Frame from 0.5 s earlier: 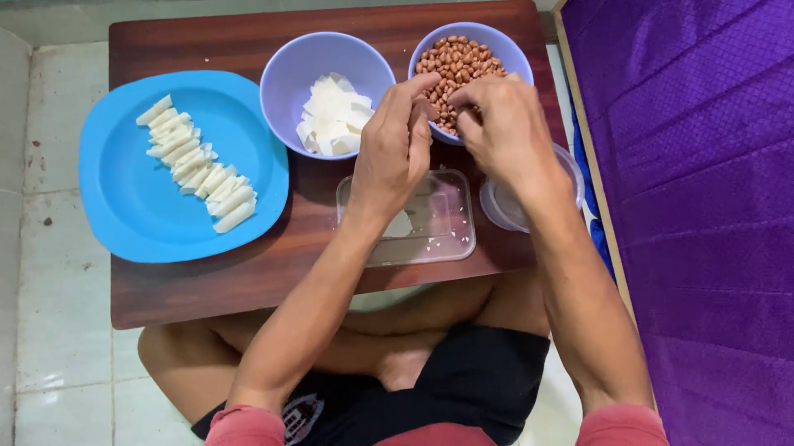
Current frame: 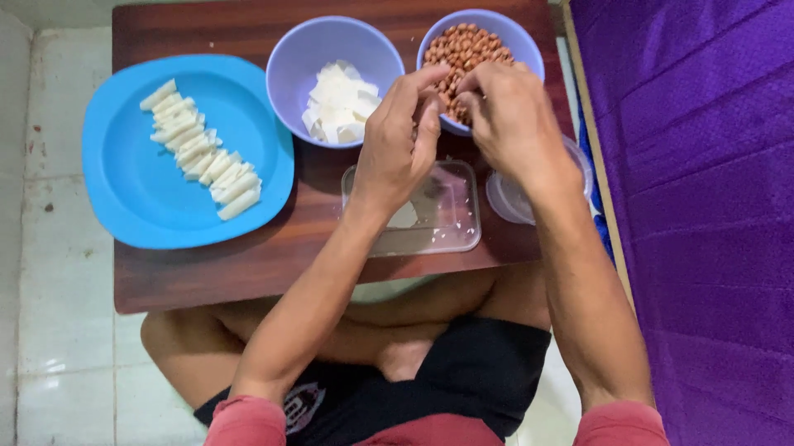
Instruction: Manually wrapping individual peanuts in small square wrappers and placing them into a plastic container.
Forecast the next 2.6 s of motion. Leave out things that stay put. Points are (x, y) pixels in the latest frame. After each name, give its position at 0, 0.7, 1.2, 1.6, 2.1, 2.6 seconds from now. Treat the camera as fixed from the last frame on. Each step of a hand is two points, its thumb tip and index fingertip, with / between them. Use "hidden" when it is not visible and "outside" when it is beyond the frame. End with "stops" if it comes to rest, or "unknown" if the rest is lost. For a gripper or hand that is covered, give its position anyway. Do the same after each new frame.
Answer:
small white square wrapper: (403, 216) (401, 221) (400, 231) (399, 230) (406, 226) (406, 226)
left hand: (434, 110)/(442, 68) (393, 239)/(393, 223) (384, 241)/(387, 242) (397, 254)/(394, 239) (402, 244)/(395, 244) (403, 247)/(399, 244)
right hand: (468, 94)/(469, 103) (423, 231)/(417, 227) (422, 234)/(418, 231) (412, 240)/(410, 239) stops

